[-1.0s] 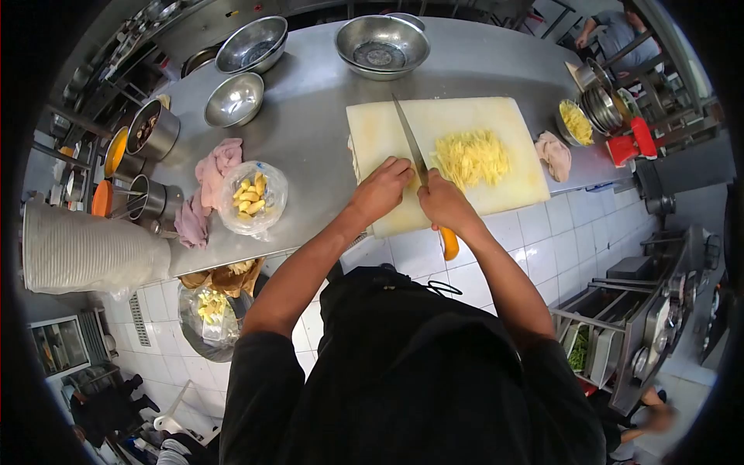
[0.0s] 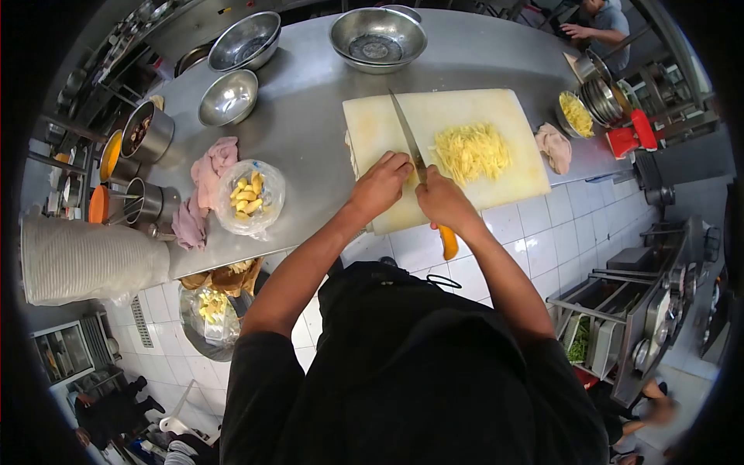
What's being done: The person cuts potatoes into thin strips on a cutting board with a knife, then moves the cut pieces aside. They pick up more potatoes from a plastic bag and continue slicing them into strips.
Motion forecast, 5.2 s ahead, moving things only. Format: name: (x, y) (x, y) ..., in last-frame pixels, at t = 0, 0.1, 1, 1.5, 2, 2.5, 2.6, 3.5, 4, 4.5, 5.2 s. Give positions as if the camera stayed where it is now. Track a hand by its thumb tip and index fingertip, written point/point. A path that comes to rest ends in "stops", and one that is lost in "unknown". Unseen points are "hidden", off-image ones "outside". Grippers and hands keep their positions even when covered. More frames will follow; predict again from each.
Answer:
right hand: (422, 187)/(427, 187) (418, 182)/(422, 180) (422, 187)/(428, 186) (415, 181)/(422, 182) stops

